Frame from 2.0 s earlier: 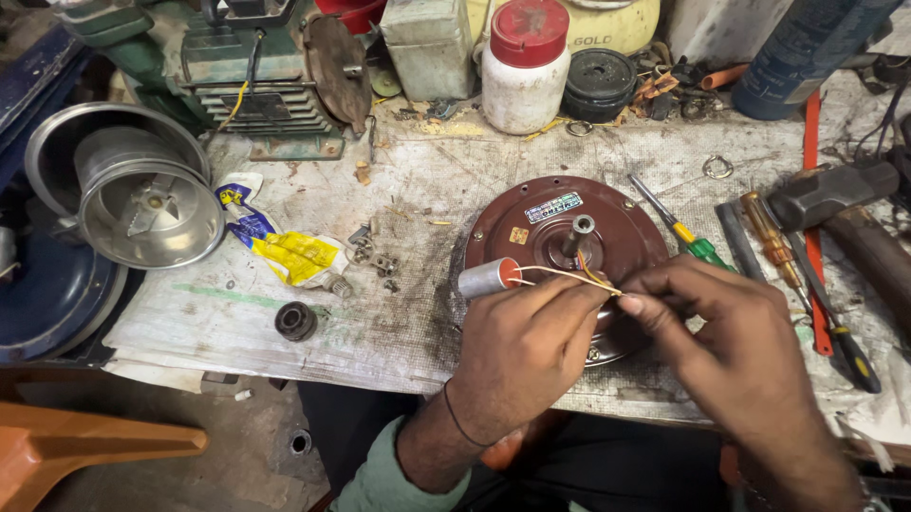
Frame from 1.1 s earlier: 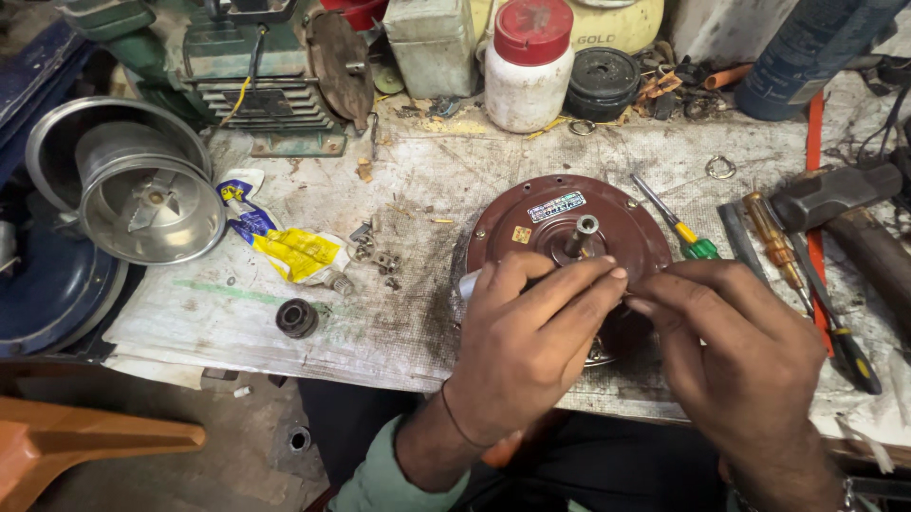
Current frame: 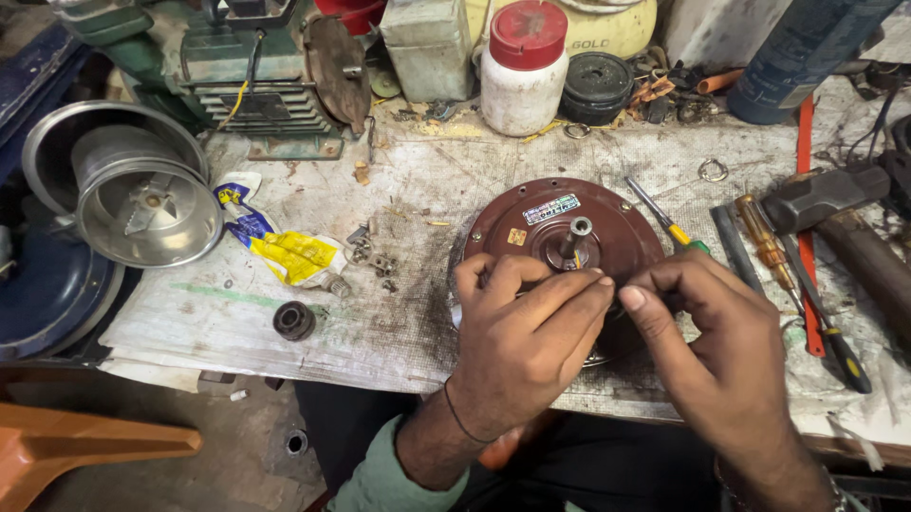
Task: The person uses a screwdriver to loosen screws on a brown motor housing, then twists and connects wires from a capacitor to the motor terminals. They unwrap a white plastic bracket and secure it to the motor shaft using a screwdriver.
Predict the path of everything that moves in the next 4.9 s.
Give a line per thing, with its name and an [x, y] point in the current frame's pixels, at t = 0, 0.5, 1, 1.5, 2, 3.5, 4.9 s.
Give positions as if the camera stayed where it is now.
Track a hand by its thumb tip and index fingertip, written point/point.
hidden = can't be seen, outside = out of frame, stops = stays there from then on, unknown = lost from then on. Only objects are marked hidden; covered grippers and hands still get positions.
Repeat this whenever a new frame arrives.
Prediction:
bunch of colored motor wires: [578, 260] [580, 260] [579, 260] [578, 260] [578, 262] [579, 259] [589, 298]
right hand: [629, 292]/[636, 294] [651, 296]/[666, 255] [630, 305]/[681, 268] [645, 298]/[656, 260] [629, 297]/[652, 271] [633, 301]/[676, 263] [624, 300]/[636, 306]

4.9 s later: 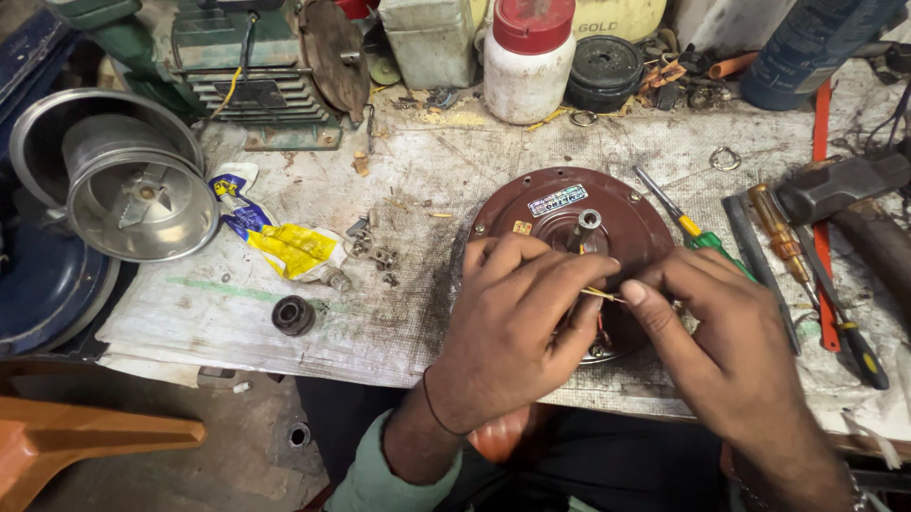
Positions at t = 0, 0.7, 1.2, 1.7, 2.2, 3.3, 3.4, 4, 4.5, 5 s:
bunch of colored motor wires: [595, 292] [590, 282] [592, 291] [594, 281] [588, 286] [586, 274] stops
left hand: [594, 306]/[607, 264] [589, 313]/[626, 296] [601, 319]/[618, 297] [595, 315]/[617, 293] [606, 317]/[617, 297] [596, 312]/[612, 290] [593, 315]/[612, 290] [607, 316]/[614, 298] [598, 312]/[613, 285] [604, 315]/[615, 295]
right hand: [631, 293]/[643, 300] [642, 328]/[652, 300] [649, 322]/[660, 309] [634, 314]/[657, 303] [641, 317]/[657, 299] [643, 322]/[645, 290] [644, 317]/[644, 288] [639, 296]/[656, 302] [644, 308]/[644, 286] [640, 294]/[652, 303]

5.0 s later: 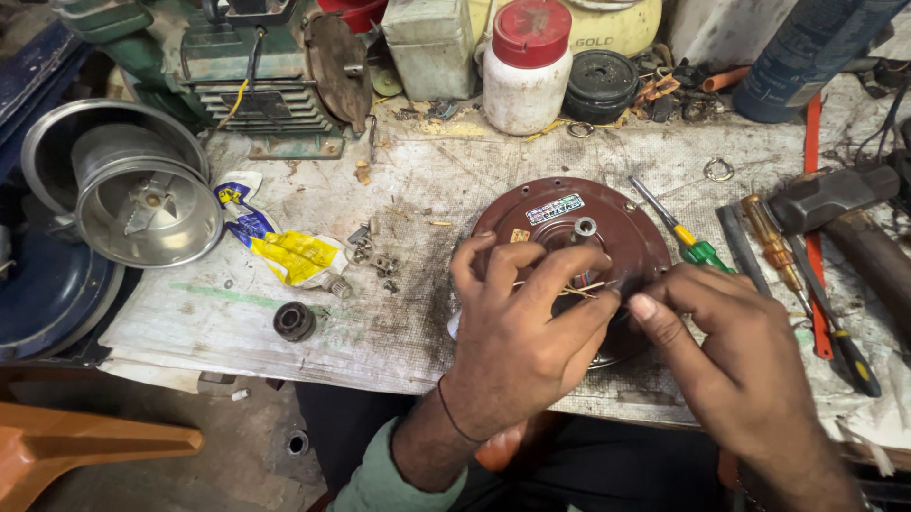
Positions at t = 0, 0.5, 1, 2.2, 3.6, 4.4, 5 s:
bunch of colored motor wires: [585, 284] [582, 278] [584, 282] [583, 273] [586, 284] [568, 270] [568, 269]
left hand: [601, 323]/[612, 303] [598, 318]/[608, 297] [601, 318]/[609, 302] [591, 316]/[604, 294] [593, 317]/[606, 300] [590, 312]/[591, 296] [584, 312]/[592, 297]
right hand: [637, 302]/[649, 311] [641, 316]/[644, 293] [650, 297]/[645, 322] [642, 306]/[648, 282] [632, 313]/[645, 298] [767, 308]/[797, 256] [841, 266]/[853, 247]

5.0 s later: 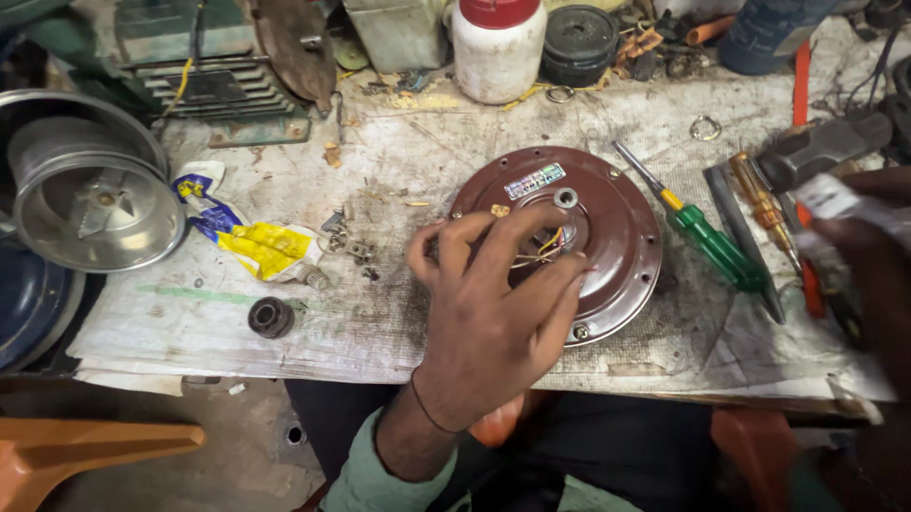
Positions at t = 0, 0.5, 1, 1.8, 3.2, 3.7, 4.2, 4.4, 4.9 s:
white plastic bracket: [826, 199] [624, 289] [606, 293] [600, 268] [613, 270] [640, 307] [630, 300] stops
clear plastic wrapper: [826, 206] [634, 286] [615, 289] [616, 263] [635, 265] [647, 297] [639, 288] [635, 287] [630, 285]
left hand: [572, 285]/[579, 270] [607, 317]/[601, 258] [581, 321]/[590, 286] [563, 309]/[567, 280] [571, 318]/[577, 294] [561, 318]/[587, 296] [576, 333]/[582, 307] [573, 321]/[573, 302] [562, 313]/[561, 299]
right hand: [831, 220]/[843, 199] [632, 308]/[652, 258] [631, 323]/[649, 280] [653, 289]/[675, 255] [675, 277]/[672, 238] [672, 304]/[655, 268] [670, 297]/[677, 268] [666, 303]/[682, 280] [676, 305]/[678, 271]

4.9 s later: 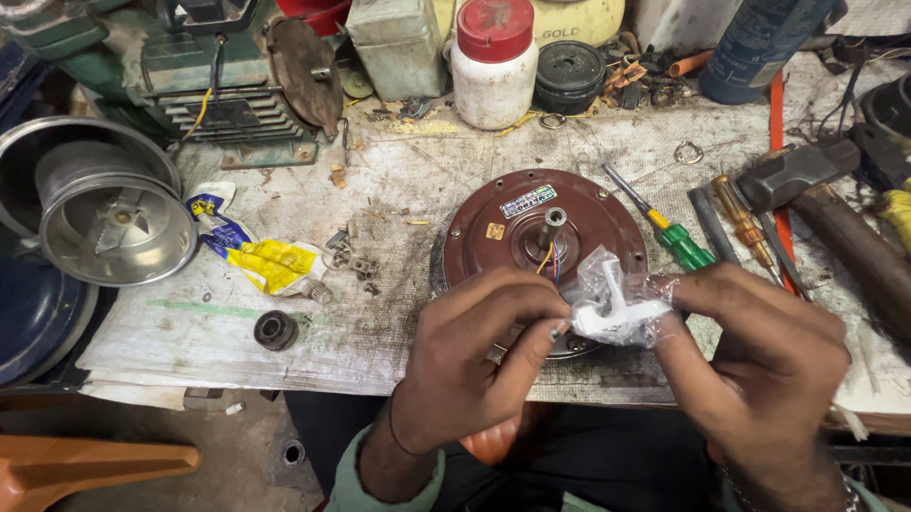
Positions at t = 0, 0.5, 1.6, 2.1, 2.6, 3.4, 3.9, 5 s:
white plastic bracket: [616, 311] [622, 327] [641, 286] [655, 305] [442, 214] [337, 218] [359, 184] [325, 215]
clear plastic wrapper: [619, 299] [556, 298] hidden [668, 73] stops
left hand: [556, 326]/[554, 313] [493, 292]/[467, 285] [591, 346]/[571, 289] [634, 342]/[623, 311] [435, 254]/[415, 234] [362, 248]/[354, 238] [375, 206]/[372, 198] [344, 266]/[349, 248]
right hand: [665, 319]/[665, 287] [665, 319]/[648, 283] [677, 286]/[686, 256] [695, 323]/[698, 289] [733, 287]/[756, 260] [742, 271]/[753, 268] [736, 274]/[744, 269] [737, 278]/[741, 268]

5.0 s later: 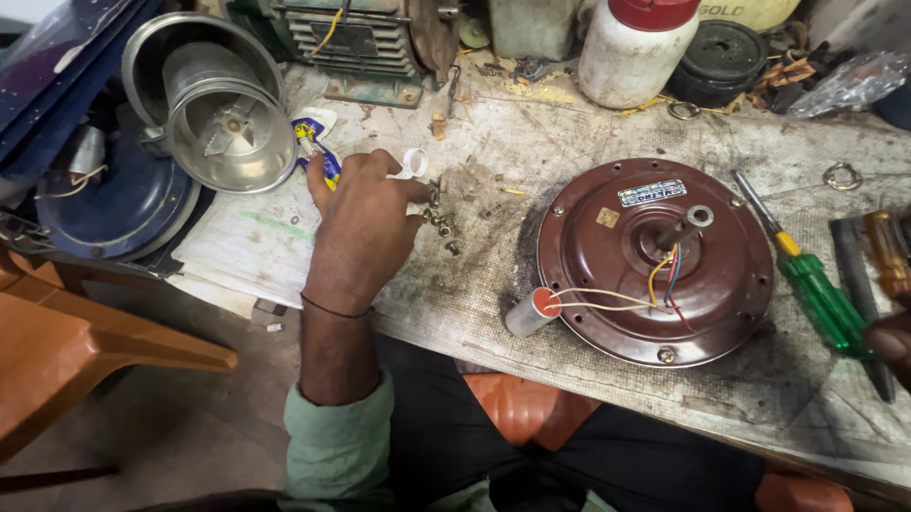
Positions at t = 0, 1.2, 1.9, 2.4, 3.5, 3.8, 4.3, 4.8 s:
silver cylindrical capacitor with white leads: [531, 313] hidden [510, 309] [557, 243] [554, 237] stops
white plastic bracket: [410, 165] [583, 218] [504, 244] [526, 189] [508, 251] [505, 230] [649, 274] [675, 248]
left hand: [417, 220]/[425, 204] [538, 270]/[595, 213] [517, 330]/[512, 290] [542, 271]/[551, 213] [498, 290]/[486, 295] [507, 295]/[512, 273] [668, 357]/[668, 324] [624, 308]/[666, 278]
right hand: [830, 331]/[836, 320] [829, 372]/[850, 347] [828, 370]/[884, 342] [872, 355]/outside [745, 382]/[789, 323] [764, 365]/[795, 318] [685, 368]/[712, 320] [734, 333]/[751, 297]

